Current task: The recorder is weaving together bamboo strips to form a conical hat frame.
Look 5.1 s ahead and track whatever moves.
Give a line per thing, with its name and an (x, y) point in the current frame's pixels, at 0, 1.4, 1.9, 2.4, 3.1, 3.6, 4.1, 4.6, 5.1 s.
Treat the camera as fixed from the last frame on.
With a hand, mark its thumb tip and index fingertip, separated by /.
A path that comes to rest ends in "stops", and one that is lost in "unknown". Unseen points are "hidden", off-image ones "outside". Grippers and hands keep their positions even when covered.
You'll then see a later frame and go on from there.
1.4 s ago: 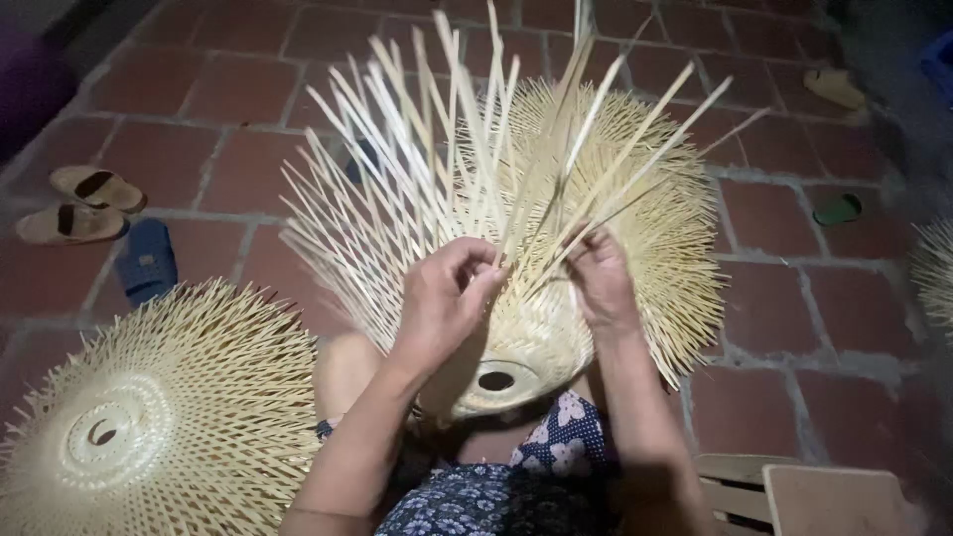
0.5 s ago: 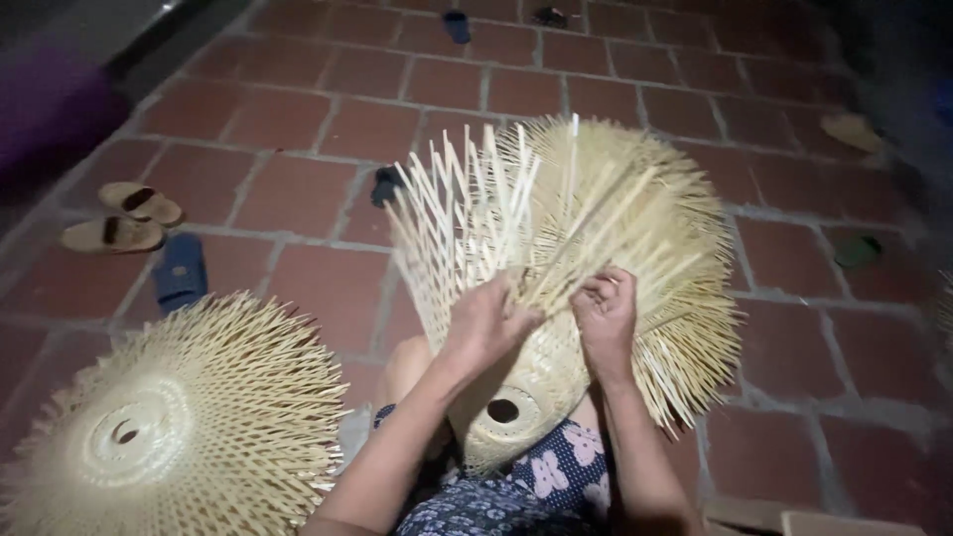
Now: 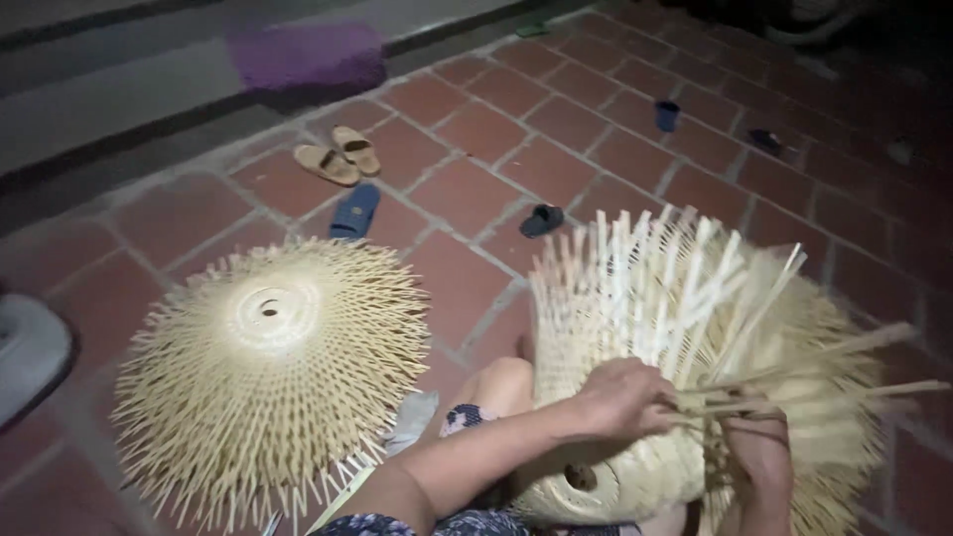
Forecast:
partly woven bamboo hat frame: (655, 380) (673, 395) stops
left hand: (670, 429)/(674, 411) (662, 416)/(669, 408) (663, 414)/(669, 416) (659, 414)/(653, 397) (665, 415)/(669, 414) (660, 412)/(656, 397) (664, 410)/(669, 409) (659, 408)/(644, 389) (656, 408)/(653, 406)
right hand: (712, 402)/(709, 388) (702, 379)/(709, 376) (668, 374)/(699, 350) (715, 386)/(719, 364) (661, 374)/(681, 354) (700, 368)/(733, 349) (662, 369)/(673, 350) (710, 409)/(704, 392) (684, 370)/(696, 360)

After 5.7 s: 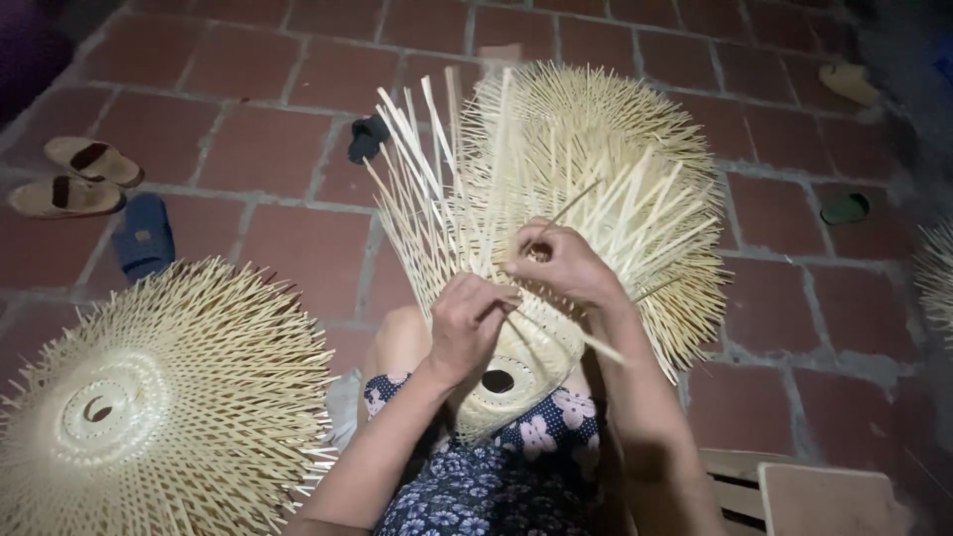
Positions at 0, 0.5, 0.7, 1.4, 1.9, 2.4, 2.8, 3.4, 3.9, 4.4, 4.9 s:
partly woven bamboo hat frame: (524, 274) (521, 274) (522, 273) (549, 281) (546, 279) (542, 278) (541, 277) (541, 277) (534, 272) stops
left hand: (508, 302)/(510, 293) (495, 292)/(484, 265) (478, 275)/(465, 254) (531, 290)/(517, 262) (541, 321)/(530, 284) (524, 304)/(514, 299) (538, 307)/(525, 288) (525, 312)/(521, 304) (517, 301)/(529, 296) (526, 303)/(516, 295) (527, 306)/(521, 298)
right hand: (508, 274)/(514, 264) (526, 251)/(523, 244) (540, 241)/(536, 243) (581, 259)/(587, 244) (573, 260)/(580, 244) (559, 278)/(563, 273) (572, 255)/(603, 211) (554, 261)/(558, 237) (529, 269)/(539, 251) (555, 245)/(575, 230) (544, 260)/(556, 253)

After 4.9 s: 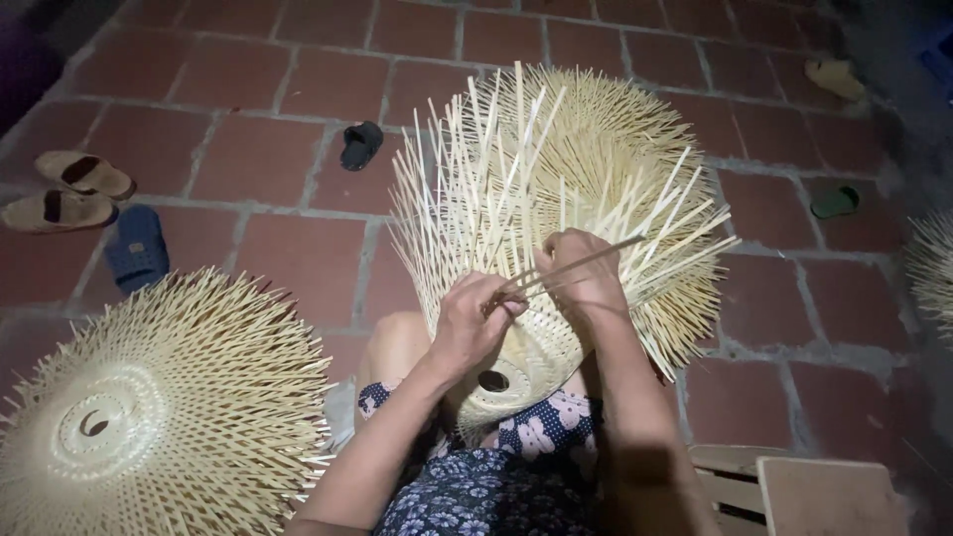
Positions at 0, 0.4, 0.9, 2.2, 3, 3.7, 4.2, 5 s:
left hand: (519, 303)/(512, 296) (515, 296)/(514, 295) (513, 303)/(513, 293) (480, 265)/(443, 220) (511, 313)/(498, 299) (505, 296)/(490, 282) (500, 295)/(489, 286) (502, 290)/(490, 269)
right hand: (535, 258)/(547, 250) (514, 261)/(525, 242) (537, 243)/(562, 197) (522, 249)/(533, 218) (532, 249)/(530, 252) (536, 271)/(539, 261) (523, 247)/(538, 223) (526, 262)/(534, 253)

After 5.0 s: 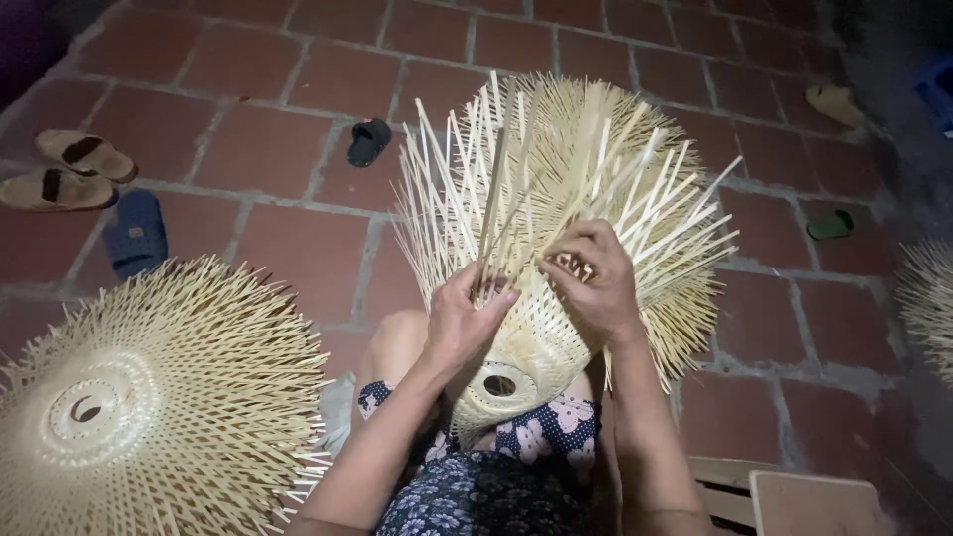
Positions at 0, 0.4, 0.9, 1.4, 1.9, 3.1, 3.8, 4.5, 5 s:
left hand: (513, 294)/(502, 271) (513, 305)/(505, 303) (510, 297)/(508, 300) (510, 295)/(498, 291) (512, 298)/(495, 291) (512, 304)/(509, 297) (504, 283)/(502, 282) (545, 296)/(536, 284) (532, 310)/(540, 296)
right hand: (539, 267)/(548, 258) (535, 251)/(537, 233) (504, 265)/(509, 246) (527, 266)/(529, 260) (544, 287)/(539, 278) (492, 260)/(506, 236) (536, 230)/(530, 224) (578, 254)/(580, 260) (563, 245)/(563, 234)

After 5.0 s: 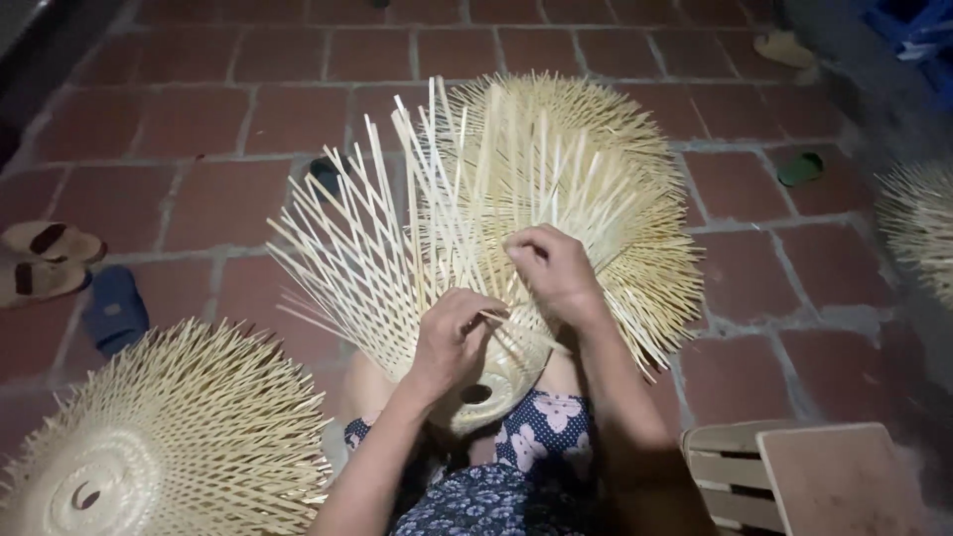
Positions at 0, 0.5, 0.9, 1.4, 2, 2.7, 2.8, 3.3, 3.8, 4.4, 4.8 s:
left hand: (496, 321)/(499, 306) (490, 311)/(488, 300) (494, 308)/(493, 306) (493, 303)/(479, 296) (489, 302)/(473, 292) (487, 301)/(470, 294) (488, 300)/(470, 291) (489, 302)/(473, 299) (491, 305)/(476, 299) stops
right hand: (516, 250)/(516, 239) (520, 263)/(523, 249) (506, 276)/(509, 266) (543, 248)/(545, 230) (535, 249)/(532, 235) (534, 245)/(543, 236) (535, 246)/(547, 237) (545, 235)/(543, 231) (539, 248)/(545, 243) (542, 239)/(542, 229) (542, 229)/(558, 207)

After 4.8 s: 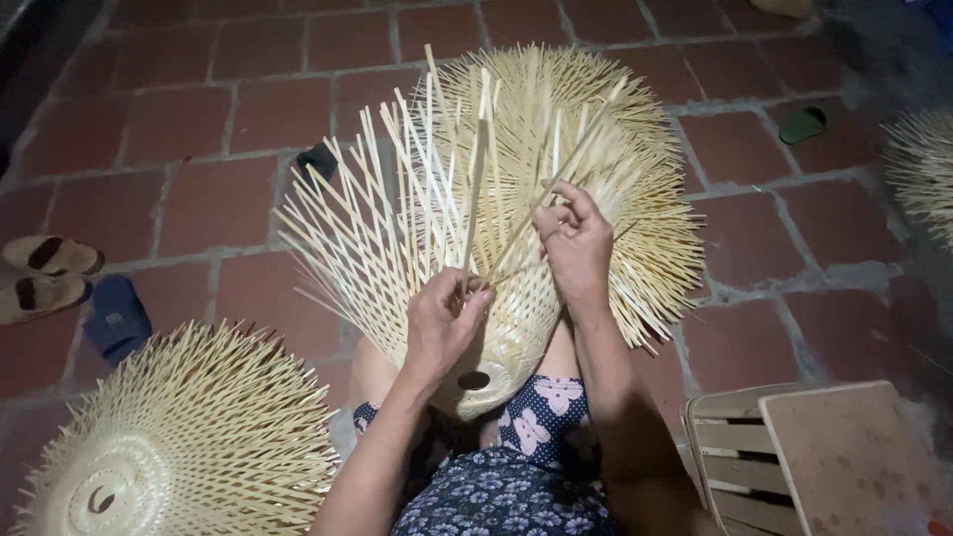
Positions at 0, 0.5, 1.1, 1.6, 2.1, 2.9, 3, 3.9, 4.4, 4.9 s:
partly woven bamboo hat frame: (484, 271) (473, 274) (470, 274) (474, 276) (476, 274) (477, 277) (474, 279) (467, 279) stops
left hand: (486, 293)/(475, 290) (490, 298)/(488, 294) (483, 298)/(482, 294) (496, 301)/(486, 294) (465, 286)/(449, 285) (478, 304)/(455, 279) (484, 310)/(467, 287) (480, 297)/(464, 292) (467, 297)/(467, 301) (467, 309)/(472, 299)
right hand: (533, 210)/(548, 186) (508, 226)/(507, 208) (483, 264)/(490, 255) (505, 240)/(513, 209) (507, 234)/(500, 218) (500, 235)/(506, 220) (499, 242)/(503, 234) (510, 261)/(501, 242) (482, 239)/(488, 205) (485, 235)/(487, 222)

